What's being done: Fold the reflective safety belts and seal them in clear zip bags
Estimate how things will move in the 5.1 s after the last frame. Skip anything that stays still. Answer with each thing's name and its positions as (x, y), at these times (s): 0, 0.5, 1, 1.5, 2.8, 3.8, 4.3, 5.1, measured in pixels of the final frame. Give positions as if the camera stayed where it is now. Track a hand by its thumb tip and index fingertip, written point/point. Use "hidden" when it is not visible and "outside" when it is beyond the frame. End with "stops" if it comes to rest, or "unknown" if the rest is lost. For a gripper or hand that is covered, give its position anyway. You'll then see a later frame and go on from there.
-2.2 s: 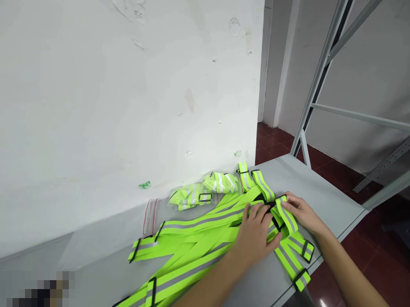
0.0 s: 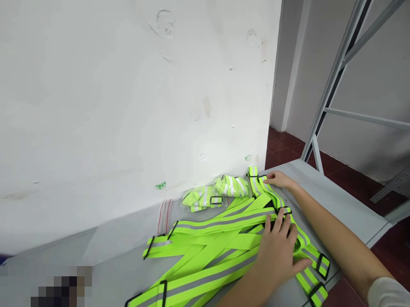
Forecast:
neon yellow reflective safety belt: (224, 239) (227, 237) (225, 237) (224, 237) (269, 239) (261, 247) (265, 245) (265, 239)
left hand: (311, 260)/(297, 226) (310, 256)/(294, 218) (298, 242)/(290, 227) (295, 210)/(283, 202) (292, 247)/(277, 221) (267, 252)/(264, 228) (288, 273)/(271, 216) (279, 257)/(273, 230)
right hand: (262, 180)/(269, 179) (303, 197)/(299, 190) (311, 249)/(295, 236) (304, 249)/(301, 246) (290, 247)/(288, 228) (298, 245)/(282, 244) (295, 245)/(281, 244) (292, 240)/(280, 234)

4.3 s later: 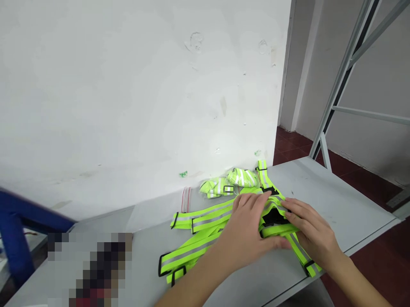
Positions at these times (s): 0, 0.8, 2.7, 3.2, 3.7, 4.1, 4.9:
neon yellow reflective safety belt: (269, 218) (269, 214) (254, 218) (246, 224) (233, 227) (222, 231) (224, 224)
left hand: (287, 239)/(274, 196) (280, 227)/(276, 207) (195, 215)/(204, 206) (180, 231)/(186, 220) (160, 238)/(153, 242) (158, 230)/(143, 245) (245, 240)/(251, 223)
right hand: (295, 220)/(282, 216) (292, 217)/(282, 211) (295, 206)/(291, 201) (288, 206)/(291, 203) (278, 207)/(284, 209) (264, 224)/(254, 224) (253, 246)/(240, 235)

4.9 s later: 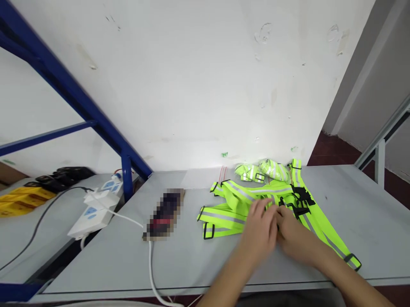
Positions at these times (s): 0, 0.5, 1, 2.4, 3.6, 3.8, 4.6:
neon yellow reflective safety belt: (255, 201) (267, 207) (262, 204) (245, 210) (242, 219) (239, 221) (236, 222)
left hand: (273, 219)/(280, 208) (288, 240)/(283, 219) (276, 229)/(273, 224) (250, 243)/(258, 225) (235, 238)/(246, 205) (237, 251)/(244, 201) (236, 232)/(242, 195)
right hand: (278, 229)/(267, 216) (301, 215)/(281, 215) (286, 210)/(269, 211) (266, 230)/(247, 210) (267, 225)/(254, 217) (267, 224)/(253, 213) (242, 233)/(236, 215)

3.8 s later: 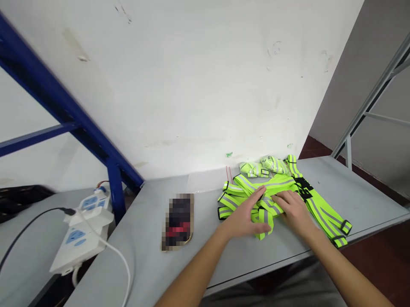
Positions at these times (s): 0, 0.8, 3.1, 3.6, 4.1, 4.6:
neon yellow reflective safety belt: (263, 206) (260, 208) (259, 220) (255, 210) (259, 215) (260, 219)
left hand: (271, 227)/(266, 188) (263, 216)/(261, 185) (255, 209)/(274, 217) (254, 207)/(259, 199) (258, 198)/(269, 202) (266, 206)/(274, 209)
right hand: (285, 205)/(271, 199) (267, 216)/(258, 203) (258, 225)/(259, 217) (261, 219)/(252, 199) (278, 219)/(258, 209) (268, 232)/(264, 223)

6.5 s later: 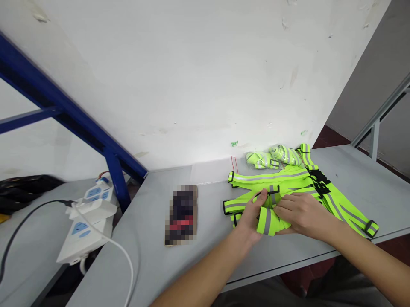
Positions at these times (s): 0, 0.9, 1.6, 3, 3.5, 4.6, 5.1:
neon yellow reflective safety belt: (270, 217) (271, 198) (270, 195) (281, 199) (281, 196) (250, 197) (252, 194)
clear zip bag with red seal: (214, 171) (214, 171) (214, 171) (214, 171) (214, 171) (213, 173) (214, 161)
left hand: (269, 187)/(274, 192) (266, 187)/(270, 187) (262, 185)/(264, 183) (271, 209)/(283, 189) (292, 227)/(283, 187) (234, 175)/(232, 177) (227, 170)/(227, 171)
right hand: (271, 227)/(281, 220) (266, 184)/(276, 175) (272, 190)/(273, 181) (293, 187)/(284, 175) (278, 197)/(271, 183) (267, 197)/(241, 188) (266, 194)/(243, 187)

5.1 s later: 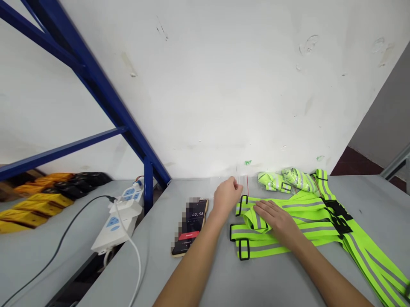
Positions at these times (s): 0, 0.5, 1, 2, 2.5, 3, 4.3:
neon yellow reflective safety belt: (259, 217) (254, 238) (251, 245) (258, 216) (266, 210) (265, 209) (267, 212)
clear zip bag with red seal: (227, 177) (242, 184) (260, 192) (256, 187) (259, 189) (258, 193) (237, 183)
right hand: (275, 219)/(252, 208) (262, 233)/(249, 231) (259, 237)/(247, 230) (277, 220)/(257, 203) (280, 215)/(265, 196) (279, 219)/(265, 193) (273, 224)/(262, 203)

